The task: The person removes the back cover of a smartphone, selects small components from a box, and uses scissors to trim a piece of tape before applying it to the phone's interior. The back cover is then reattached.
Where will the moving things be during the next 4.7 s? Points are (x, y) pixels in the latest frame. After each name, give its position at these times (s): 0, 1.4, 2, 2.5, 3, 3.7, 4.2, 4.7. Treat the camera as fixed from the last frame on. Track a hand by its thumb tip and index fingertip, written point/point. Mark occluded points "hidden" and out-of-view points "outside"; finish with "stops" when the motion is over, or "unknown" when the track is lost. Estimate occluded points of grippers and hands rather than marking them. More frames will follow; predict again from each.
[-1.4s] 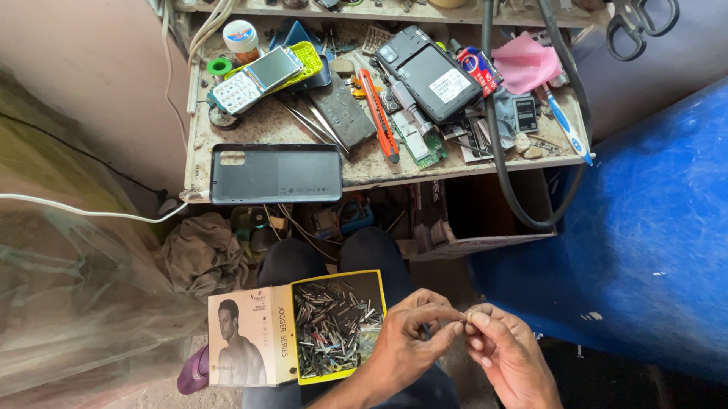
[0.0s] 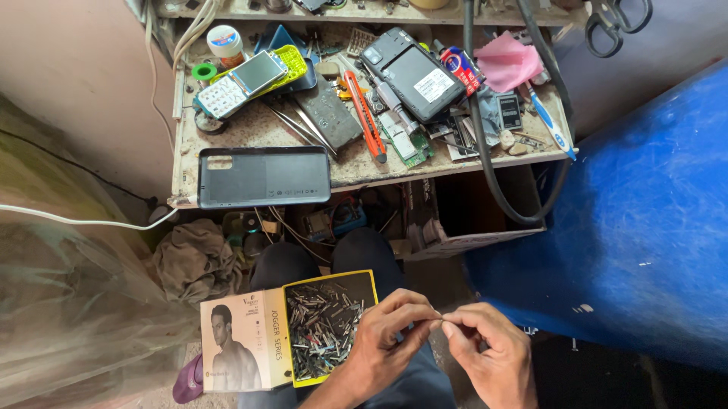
dark phone back cover: (264, 177) (264, 177) (264, 177) (281, 174) (291, 220) (331, 352) (331, 357) (333, 359)
tiny silver phone button: (440, 317) (427, 309) (404, 299) (351, 208) (347, 254) (341, 317) stops
left hand: (436, 325)/(436, 316) (423, 321)/(424, 309) (392, 299)/(391, 287) (233, 189)/(219, 209) (257, 238)/(240, 211) (332, 330)/(338, 308) (337, 328)/(346, 314) (339, 329)/(347, 317)
right hand: (449, 326)/(450, 318) (435, 317)/(432, 313) (412, 298)/(416, 295) (361, 214)/(362, 207) (314, 192)/(317, 184) (355, 321)/(352, 310) (348, 319)/(355, 310) (348, 318)/(358, 305)

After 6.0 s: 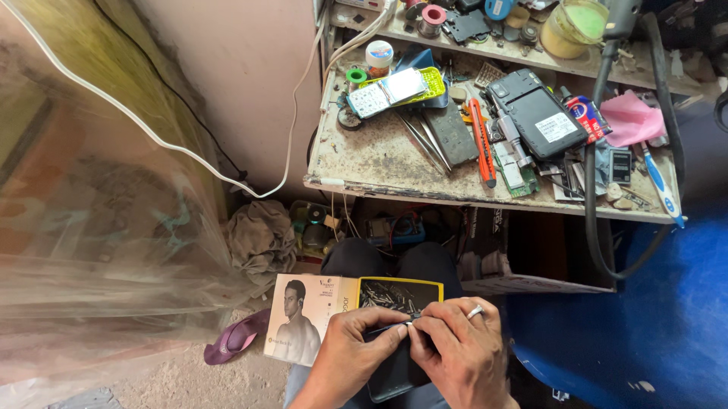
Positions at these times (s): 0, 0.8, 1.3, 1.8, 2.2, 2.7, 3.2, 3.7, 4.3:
dark phone back cover: (396, 361) (398, 360) (410, 352) (414, 363) (417, 362) (411, 363) (409, 348) (405, 329) (374, 296)
tiny silver phone button: (407, 324) (408, 327) (413, 332) (420, 345) (420, 341) (414, 340) (398, 322) hidden hidden
left hand: (401, 330)/(405, 321) (402, 335)/(403, 324) (404, 343)/(402, 326) (410, 352)/(406, 342) (406, 350)/(409, 336) (403, 348)/(403, 334) (389, 335)/(389, 311) (332, 304)/(365, 264) (341, 287)/(364, 240)
right hand: (412, 327)/(422, 323) (415, 327)/(420, 318) (418, 329)/(426, 322) (420, 341)/(430, 334) (419, 339)/(428, 332) (414, 339)/(423, 332) (433, 327)/(434, 304) (439, 303)/(432, 298) (436, 282)/(430, 266)

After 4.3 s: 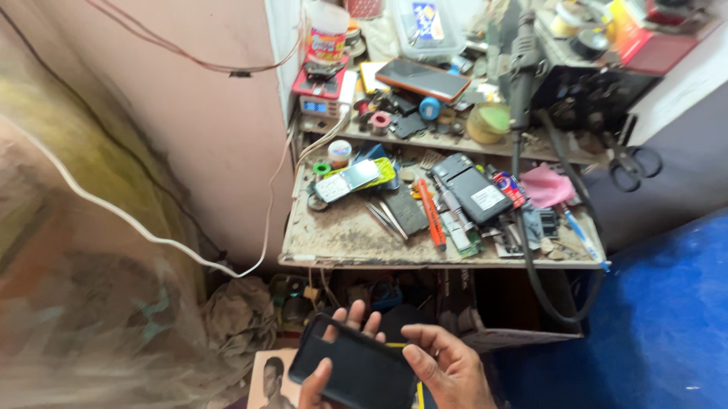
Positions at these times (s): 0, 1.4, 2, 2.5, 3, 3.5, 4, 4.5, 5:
dark phone back cover: (354, 368) (336, 366) (346, 341) (348, 347) (349, 351) (346, 361) (349, 365) (355, 399) outside
black smartphone: (471, 189) (478, 262) (354, 380) (343, 377) (344, 377) (345, 383) (343, 390) outside outside
left hand: (320, 361)/(341, 311) (297, 350)/(325, 312) (267, 357)/(325, 308) (251, 370)/(319, 314) (256, 368)/(324, 317) (274, 362)/(328, 320) (274, 380)/(325, 331) outside/(329, 376) outside/(338, 402)
right hand: (411, 346)/(405, 330) (519, 295)/(520, 279) (408, 383)/(399, 368) (403, 383)/(396, 364) (393, 393)/(398, 359) outside/(390, 366) outside/(387, 380) outside outside

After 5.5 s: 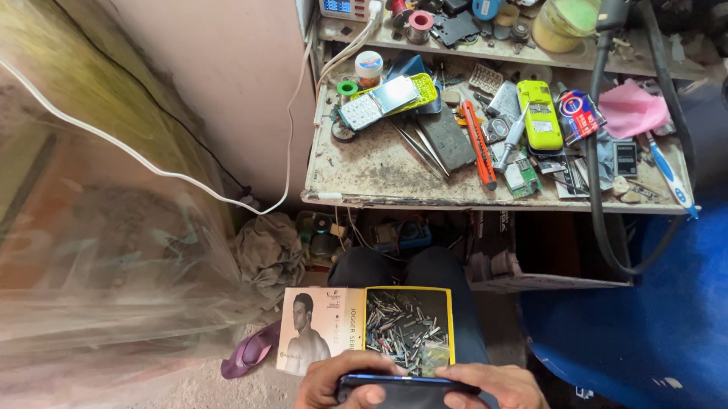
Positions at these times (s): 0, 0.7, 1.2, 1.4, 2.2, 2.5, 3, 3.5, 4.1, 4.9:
dark phone back cover: (407, 379) (403, 383) (402, 385) (403, 386) (402, 382) (400, 382) (400, 382) (401, 383) (406, 380) (394, 386)
left hand: (375, 389)/(381, 368) (396, 391)/(392, 373) (397, 395)/(391, 376) (399, 397)/(393, 377) (398, 392)/(391, 375) (395, 393)/(390, 375) (398, 392)/(392, 374) (399, 392)/(393, 374) (397, 391)/(391, 373) (371, 403)/(371, 377)
right hand: (451, 400)/(443, 371) (438, 397)/(424, 375) (438, 402)/(426, 377) (437, 400)/(427, 380) (434, 398)/(426, 379) (432, 398)/(424, 377) (433, 397)/(425, 378) (431, 395)/(425, 376) (434, 395)/(433, 363) (427, 403)/(418, 377)

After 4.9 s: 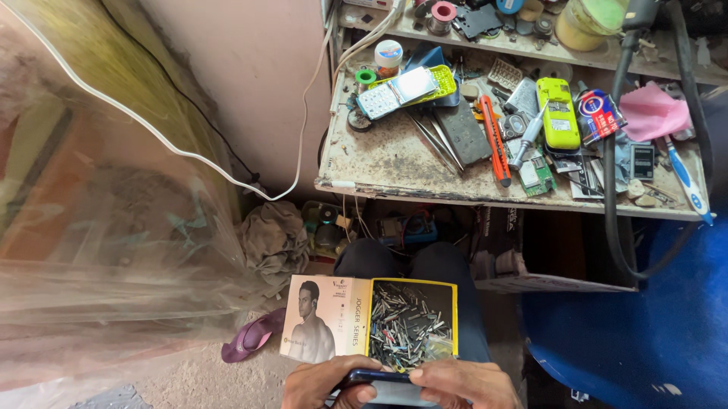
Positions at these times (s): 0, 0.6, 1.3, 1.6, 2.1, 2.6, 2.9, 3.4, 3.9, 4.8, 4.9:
dark phone back cover: (395, 377) (395, 378) (395, 376) (395, 383) (392, 381) (392, 364) (385, 359) (385, 366) (388, 365) (389, 358) (392, 357)
black smartphone: (397, 393) (397, 394) (395, 391) (395, 389) (392, 387) (392, 376) (385, 371) (385, 380) (387, 380) (388, 374) (388, 373)
tiny silver phone button: hidden hidden hidden (402, 383) (398, 380) (392, 362) (384, 357) hidden hidden hidden hidden
left hand: (372, 393)/(373, 368) (372, 391)/(373, 368) (373, 389)/(373, 367) (356, 396)/(362, 370) (353, 394)/(360, 366) (350, 383)/(349, 365) (339, 380)/(342, 361) (357, 388)/(352, 364) (364, 386)/(354, 361) stops
right hand: (427, 396)/(420, 370) (429, 398)/(420, 372) (425, 392)/(416, 370) (433, 389)/(428, 360) (429, 390)/(424, 360) (435, 386)/(425, 344) (429, 379)/(426, 353) (414, 386)/(412, 364) (414, 381)/(417, 364) (414, 376)/(418, 355) (416, 377)/(420, 344)

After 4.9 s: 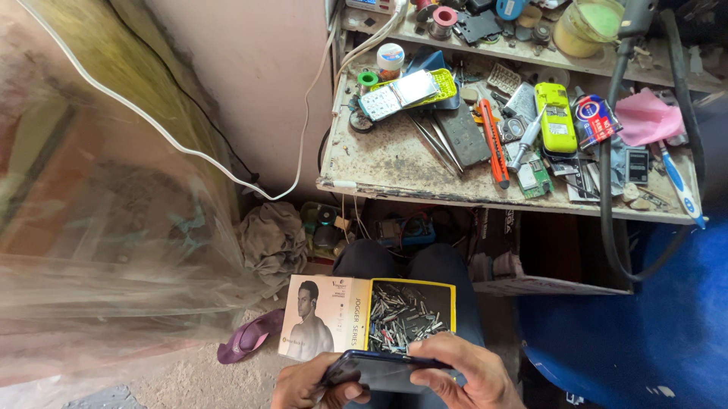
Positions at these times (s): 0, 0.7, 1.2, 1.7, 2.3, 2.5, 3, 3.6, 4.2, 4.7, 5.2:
dark phone back cover: (389, 358) (401, 365) (420, 341) (392, 314) (394, 325) (394, 325) (394, 315) (391, 311) (435, 349) (412, 358) (412, 345)
black smartphone: (386, 374) (407, 380) (416, 347) (374, 332) (372, 343) (370, 343) (370, 331) (369, 324) (420, 372) (412, 358) (412, 345)
left hand: (364, 386)/(356, 361) (404, 390)/(395, 357) (390, 367)/(384, 351) (354, 341)/(336, 306) (349, 342)/(333, 306) (347, 344)/(330, 308) (351, 335)/(333, 300) (345, 331)/(328, 297) (391, 365)/(420, 330) outside/(404, 313) (416, 393)/(399, 302)
right hand: (413, 377)/(418, 345) (426, 368)/(422, 347) (462, 315)/(450, 294) (408, 361)/(416, 326) (408, 369)/(411, 334) (407, 369)/(409, 333) (408, 359)/(409, 325) (411, 362)/(411, 321) (449, 363)/(427, 348) (454, 369)/(432, 331) (455, 360)/(435, 325)

